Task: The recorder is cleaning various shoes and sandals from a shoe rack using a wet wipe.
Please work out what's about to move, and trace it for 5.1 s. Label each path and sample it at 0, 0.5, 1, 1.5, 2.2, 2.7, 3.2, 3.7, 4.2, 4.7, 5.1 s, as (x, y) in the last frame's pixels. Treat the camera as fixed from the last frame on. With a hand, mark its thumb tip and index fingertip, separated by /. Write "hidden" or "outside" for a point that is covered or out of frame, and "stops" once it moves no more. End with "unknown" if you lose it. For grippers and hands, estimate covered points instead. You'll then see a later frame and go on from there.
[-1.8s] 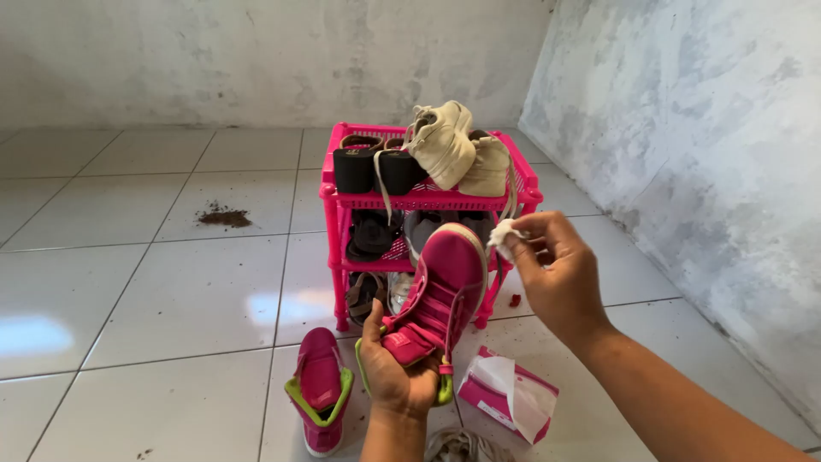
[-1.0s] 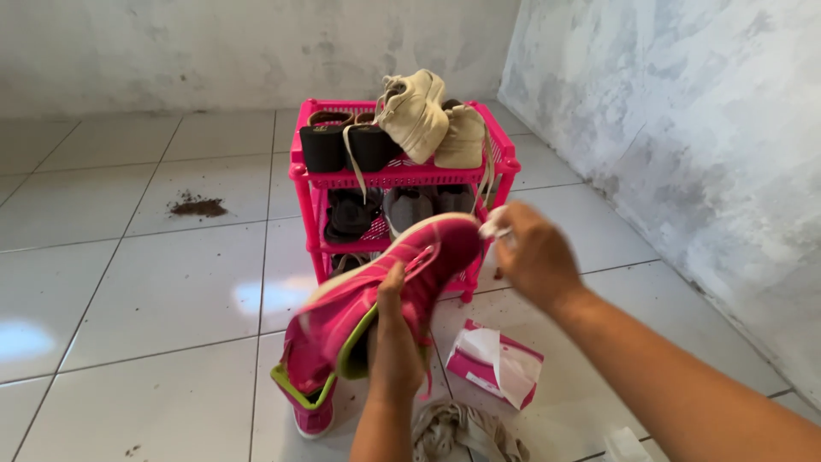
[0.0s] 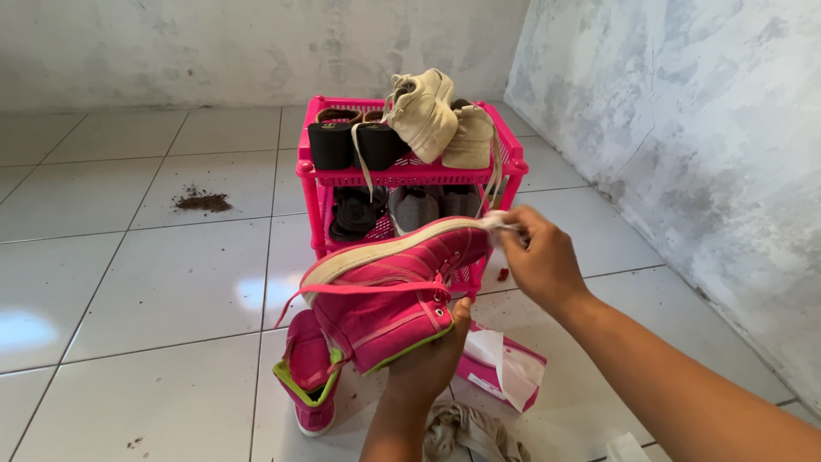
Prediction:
pink high-top sneaker: (389, 289) (395, 297) (395, 294) (407, 303) (441, 299) (435, 325) (410, 290) (399, 289) (402, 286) (395, 278) (430, 283)
white wet wipe: (498, 223) (474, 260) (479, 224) (423, 275) (488, 248) (508, 264) (479, 246) (478, 244) (477, 243) hidden hidden
left hand: (468, 305)/(454, 310) (449, 324)/(451, 305) (449, 317)/(447, 300) (456, 344)/(450, 334) (471, 351)/(473, 321) (370, 285)/(416, 269) (451, 306)/(443, 294) (455, 328)/(456, 303) (456, 337)/(470, 315) (464, 347)/(476, 337) (474, 359)/(479, 338)
right hand: (501, 230)/(499, 223) (473, 265)/(463, 253) (493, 236)/(484, 221) (430, 276)/(417, 266) (453, 262)/(447, 252) (488, 251)/(482, 251) (480, 247)/(470, 234) (486, 265)/(459, 267) (495, 243)/(479, 237) (432, 299)/(420, 297) (462, 262)/(460, 272)

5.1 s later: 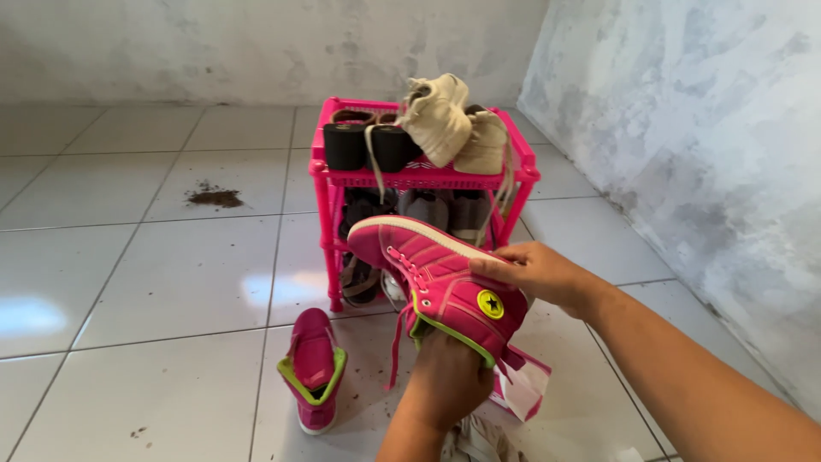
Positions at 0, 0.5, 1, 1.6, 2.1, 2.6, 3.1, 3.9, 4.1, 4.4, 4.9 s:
pink high-top sneaker: (443, 285) (460, 322) (430, 276) (460, 289) (460, 283) (472, 291) (440, 305) (316, 351) (296, 356) (298, 348) (299, 338)
white wet wipe: hidden hidden (439, 308) (502, 239) (483, 258) (527, 228) (544, 221) (503, 259) (502, 263) (509, 268) (524, 273)
left hand: (486, 363)/(491, 342) (448, 305)/(449, 298) (399, 273)/(442, 267) (446, 300)/(454, 290) (486, 341)/(484, 315) (489, 349)/(485, 339) (469, 350)/(463, 350) (346, 371)/(345, 373) (328, 372)/(326, 372) (324, 370)/(314, 363) (378, 323)/(357, 305)
right hand: (476, 265)/(473, 275) (478, 284)/(493, 302) (450, 320)/(438, 311) (516, 245)/(502, 230) (490, 271)/(471, 261) (548, 233)/(524, 227) (562, 227)/(548, 218) (514, 260)/(502, 259) (515, 265)/(503, 262) (519, 270)/(507, 267) (520, 284)/(522, 270)

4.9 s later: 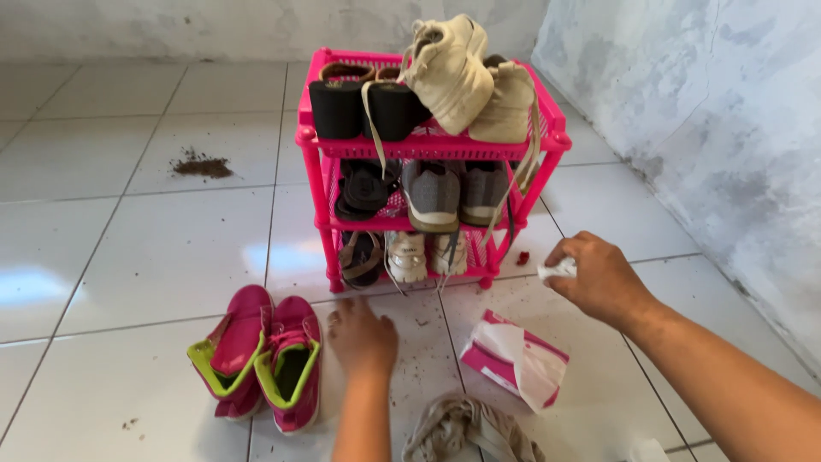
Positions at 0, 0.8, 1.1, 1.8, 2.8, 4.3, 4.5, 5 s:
white wet wipe: (555, 269) (529, 257) (528, 261) (524, 270) (615, 202) (631, 216) hidden hidden
black thong sandal: (364, 186) (364, 186) (364, 178) (374, 181) (542, 228) (483, 138) (461, 138) (475, 99)
left hand: (381, 321)/(357, 300) (394, 211)/(366, 181) (395, 206)/(377, 185) (399, 194)/(353, 186) (494, 313)/(489, 243) (358, 154)/(493, 111) (343, 155)/(472, 104) (363, 134)/(482, 39)
right hand: (550, 283)/(552, 266) (532, 260)/(522, 255) (532, 265)/(523, 255) (526, 277)/(519, 272) (608, 109)/(580, 154) (568, 144)/(561, 122) (532, 154)/(543, 116) (553, 115)/(568, 66)

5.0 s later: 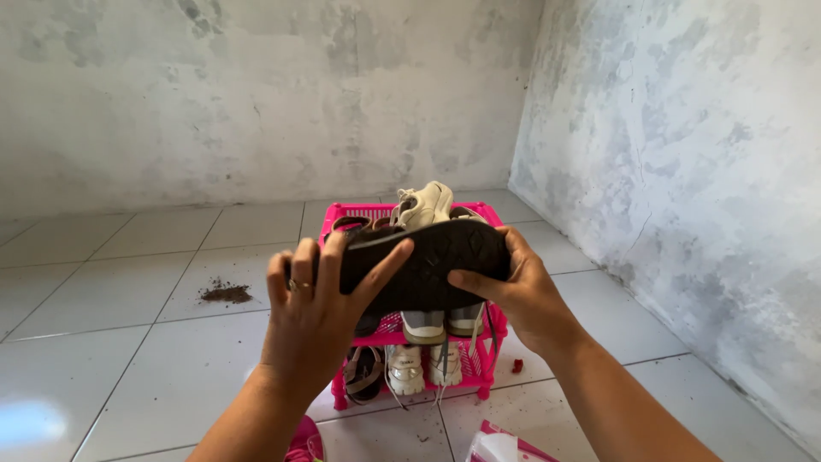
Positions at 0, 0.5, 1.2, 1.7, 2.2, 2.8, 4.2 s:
white wet wipe: hidden hidden (462, 278) (478, 232) (403, 278) hidden (447, 271)
black thong sandal: (410, 267) (389, 283) (316, 283) (311, 289) (353, 291) (356, 287) (386, 319)
left hand: (346, 288)/(405, 243) (395, 315)/(438, 247) (274, 246)/(302, 258) (263, 262)/(327, 265) (312, 244)/(375, 249) (331, 256)/(381, 281) (355, 264)/(406, 274)
right hand: (456, 274)/(468, 241) (433, 280)/(437, 257) (470, 274)/(461, 256) (493, 243)/(488, 223) (416, 286)/(410, 263) (365, 351)/(356, 295) (459, 275)/(452, 255)

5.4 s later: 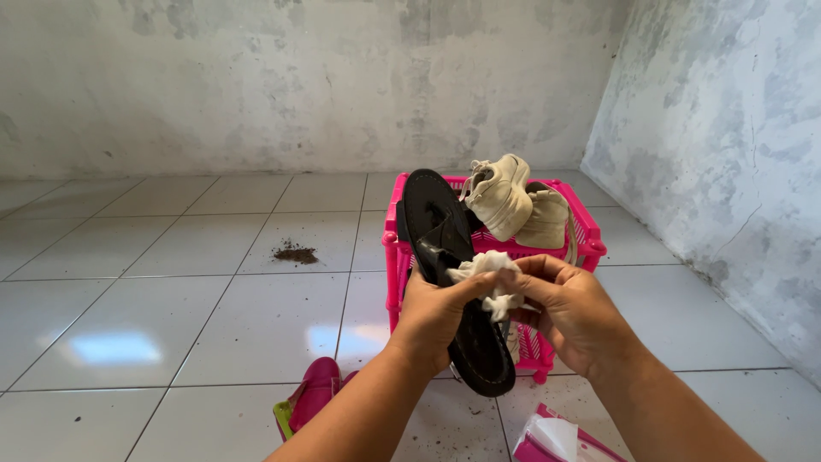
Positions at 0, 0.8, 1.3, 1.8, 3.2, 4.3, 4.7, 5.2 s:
white wet wipe: (489, 280) (497, 304) (531, 301) (450, 282) (472, 264) (464, 268) (472, 236) (463, 245)
black thong sandal: (452, 276) (441, 269) (443, 276) (434, 254) (459, 249) (434, 249) (469, 279) (464, 281)
left hand: (491, 276)/(475, 257) (458, 288)/(447, 250) (452, 257)/(456, 253) (412, 224)/(444, 232) (449, 226)/(495, 263) (432, 223)/(466, 238) (477, 244)/(499, 246) (471, 248)/(490, 254)
right hand: (515, 268)/(509, 270) (514, 282)/(505, 287) (526, 265)/(515, 270) (419, 353)/(435, 299) (411, 356)/(455, 264) (422, 357)/(444, 278) (438, 333)/(460, 266) (429, 348)/(454, 276)

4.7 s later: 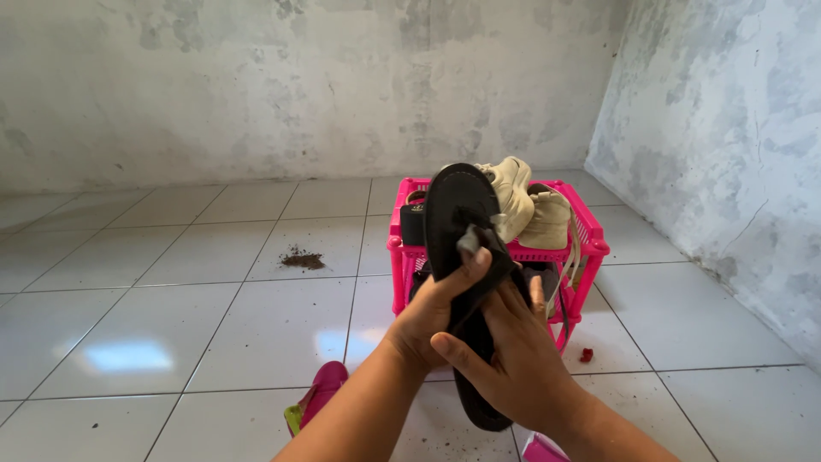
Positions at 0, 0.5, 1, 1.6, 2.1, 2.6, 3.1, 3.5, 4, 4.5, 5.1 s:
white wet wipe: (472, 240) (464, 249) (430, 296) (436, 304) (476, 299) (443, 288) (434, 296) (442, 304) (443, 314) (429, 322) (441, 318)
black thong sandal: (471, 282) (466, 285) (401, 263) (412, 264) (436, 273) (421, 261) (413, 264) (418, 268) (413, 268) (402, 262) (396, 261)
left hand: (478, 248)/(500, 249) (472, 251)/(492, 257) (391, 218)/(426, 237) (395, 221)/(436, 241) (418, 222)/(464, 247) (409, 223)/(455, 250) (398, 227)/(447, 250) (403, 228)/(448, 251) (398, 230)/(440, 251) (386, 224)/(422, 240) (374, 218)/(421, 237)
right hand: (440, 338)/(461, 270) (432, 352)/(456, 280) (403, 400)/(419, 309) (416, 387)/(423, 326) (498, 298)/(494, 282) (451, 354)/(442, 291) (438, 368)/(430, 307) (429, 376)/(428, 307) (422, 381)/(425, 310) (424, 392)/(426, 321) (424, 381)/(439, 314)

